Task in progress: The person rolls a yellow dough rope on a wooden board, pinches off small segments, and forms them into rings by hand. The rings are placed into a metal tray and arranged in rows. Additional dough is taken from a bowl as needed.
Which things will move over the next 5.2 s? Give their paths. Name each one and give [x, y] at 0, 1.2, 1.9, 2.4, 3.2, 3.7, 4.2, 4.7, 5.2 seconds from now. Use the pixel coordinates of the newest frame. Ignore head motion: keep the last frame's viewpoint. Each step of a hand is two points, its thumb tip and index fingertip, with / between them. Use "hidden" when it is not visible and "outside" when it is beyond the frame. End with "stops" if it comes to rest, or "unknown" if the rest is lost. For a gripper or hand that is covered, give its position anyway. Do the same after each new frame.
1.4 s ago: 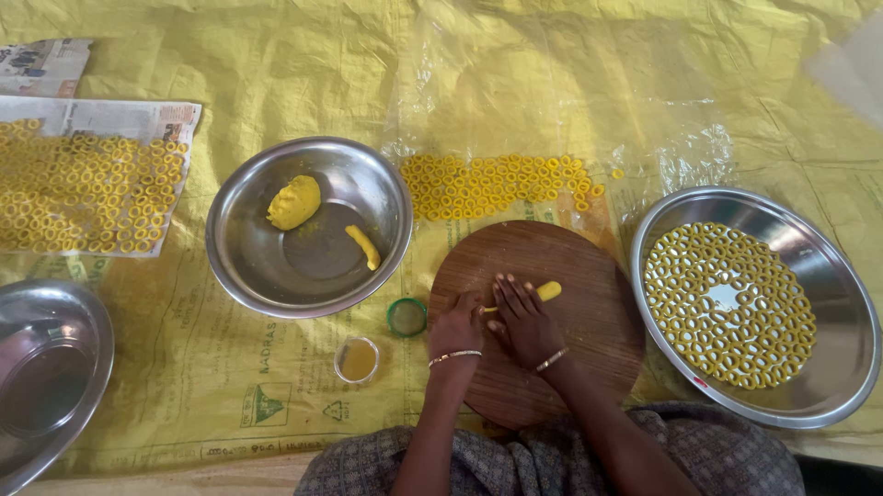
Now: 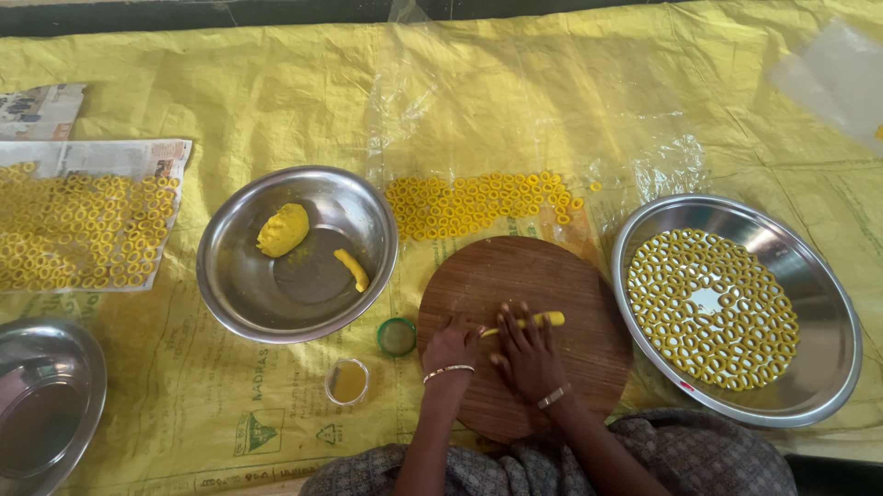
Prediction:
right hand: [493, 355]/[503, 314] [500, 338]/[509, 299] [511, 380]/[524, 335] [514, 379]/[527, 334] [513, 334]/[523, 295] [517, 329]/[528, 293] [519, 328]/[532, 290] [523, 326]/[537, 290] [529, 330]/[544, 293]

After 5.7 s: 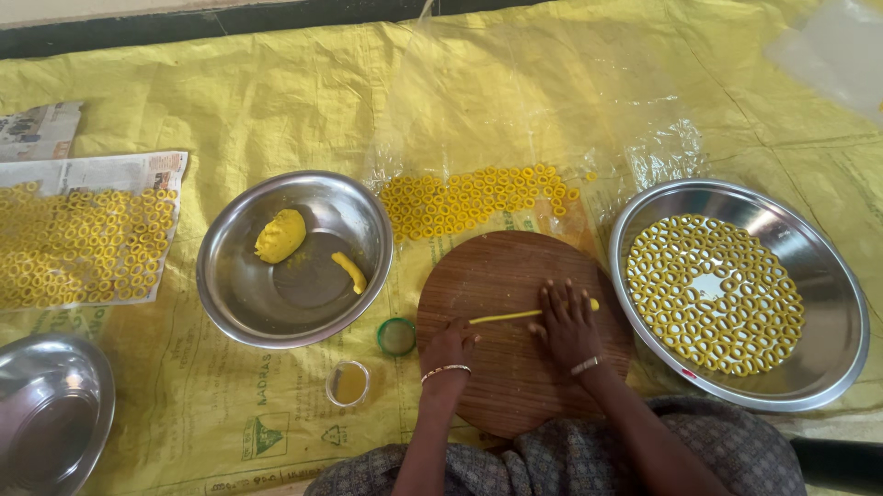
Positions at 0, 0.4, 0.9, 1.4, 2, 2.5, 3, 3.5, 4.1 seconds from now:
yellow dough rope: [533, 313] [537, 323] [539, 327] [541, 328] [542, 314] [547, 310] [549, 312] [550, 307] [553, 306]
left hand: [474, 335]/[468, 325] [477, 334]/[467, 326] [475, 338]/[467, 331] [475, 339]/[467, 332] [469, 326]/[470, 309] [491, 323]/[484, 321] [501, 313]/[498, 324] [498, 306]/[497, 317] [504, 316]/[504, 317]
right hand: [531, 324]/[545, 286] [540, 355]/[553, 313] [545, 361]/[559, 320] [547, 363]/[562, 322] [582, 326]/[573, 302] [523, 347]/[518, 329] [523, 344]/[519, 337] [532, 326]/[522, 321] [523, 325]/[517, 321]

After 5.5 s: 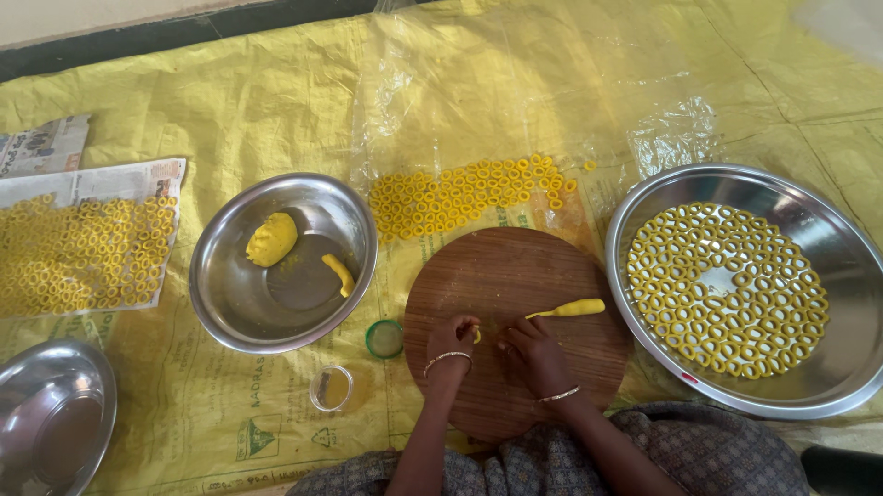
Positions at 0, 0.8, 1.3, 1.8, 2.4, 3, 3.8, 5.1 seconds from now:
yellow dough rope: [559, 311] [557, 311] [557, 311] [557, 310] [554, 309] [562, 310] [570, 309] [579, 307]
left hand: [472, 328]/[476, 319] [467, 331]/[470, 326] [469, 327]/[468, 324] [468, 324]/[468, 324] [501, 339]/[502, 325] [522, 321]/[522, 321] [534, 320]/[533, 323] [532, 329]/[524, 316]
right hand: [502, 346]/[501, 337] [522, 339]/[512, 325] [532, 341]/[521, 324] [532, 337]/[524, 323] [553, 336]/[541, 321] [532, 345]/[533, 338] [554, 334]/[542, 326] [540, 338]/[535, 316]

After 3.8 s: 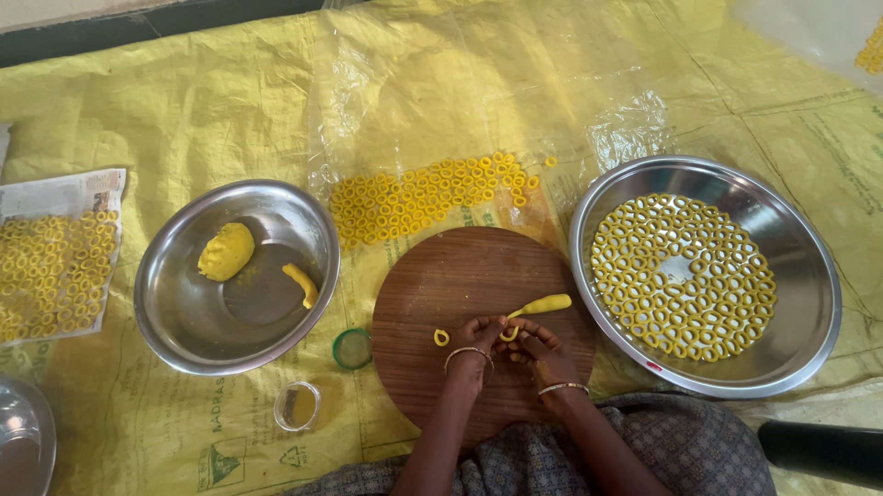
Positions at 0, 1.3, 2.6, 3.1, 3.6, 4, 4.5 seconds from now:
yellow dough rope: [537, 306] [546, 304] [534, 307] [534, 313] [508, 351] [515, 350] [505, 349]
small yellow dough ring: [508, 332] [494, 327] [481, 321] stops
left hand: [502, 319]/[501, 322] [500, 328]/[492, 316] [465, 327]/[474, 305] [496, 335]/[498, 319] [469, 365]/[470, 349] [429, 362]/[432, 342] [424, 357]/[421, 348]
right hand: [522, 332]/[510, 325] [509, 338]/[503, 316] [557, 322]/[547, 288] [548, 324]/[546, 300] [521, 359]/[510, 330] [486, 398]/[481, 354] [477, 390]/[476, 346]

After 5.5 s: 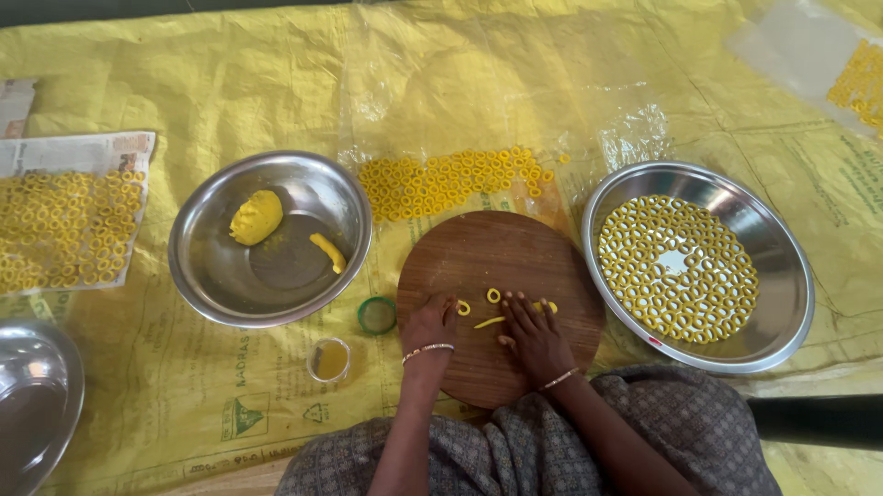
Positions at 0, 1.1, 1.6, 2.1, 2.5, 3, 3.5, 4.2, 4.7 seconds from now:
right hand: [502, 341]/[506, 303] [511, 361]/[521, 318] [516, 360]/[526, 317] [519, 364]/[534, 318] [517, 336]/[529, 291] [515, 334]/[532, 287] [513, 327]/[534, 280] [533, 337]/[534, 298] [485, 379]/[492, 331]

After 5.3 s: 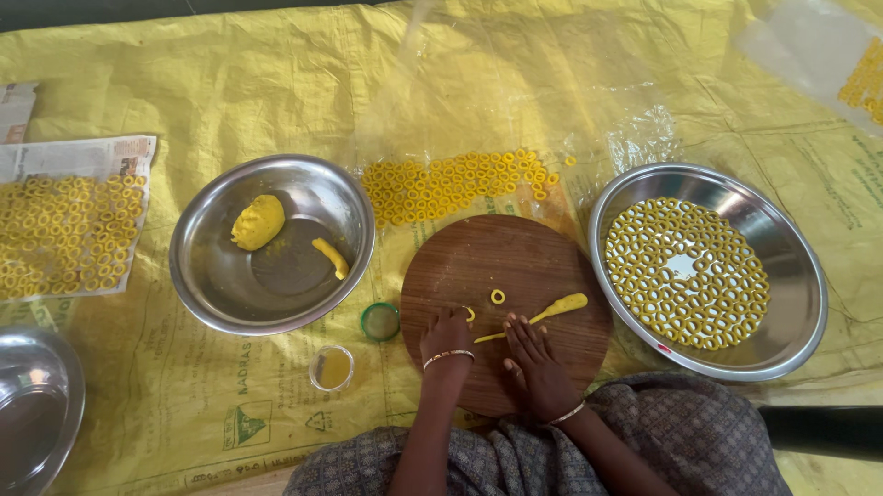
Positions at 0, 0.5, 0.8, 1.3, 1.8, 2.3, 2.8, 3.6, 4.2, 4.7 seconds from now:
right hand: [506, 365]/[506, 325] [489, 375]/[500, 327] [492, 361]/[500, 315] [502, 367]/[510, 321] [498, 372]/[510, 323] [513, 372]/[528, 323] [513, 375]/[524, 325] [510, 340]/[514, 297] [524, 360]/[529, 317] [524, 359]/[535, 315]

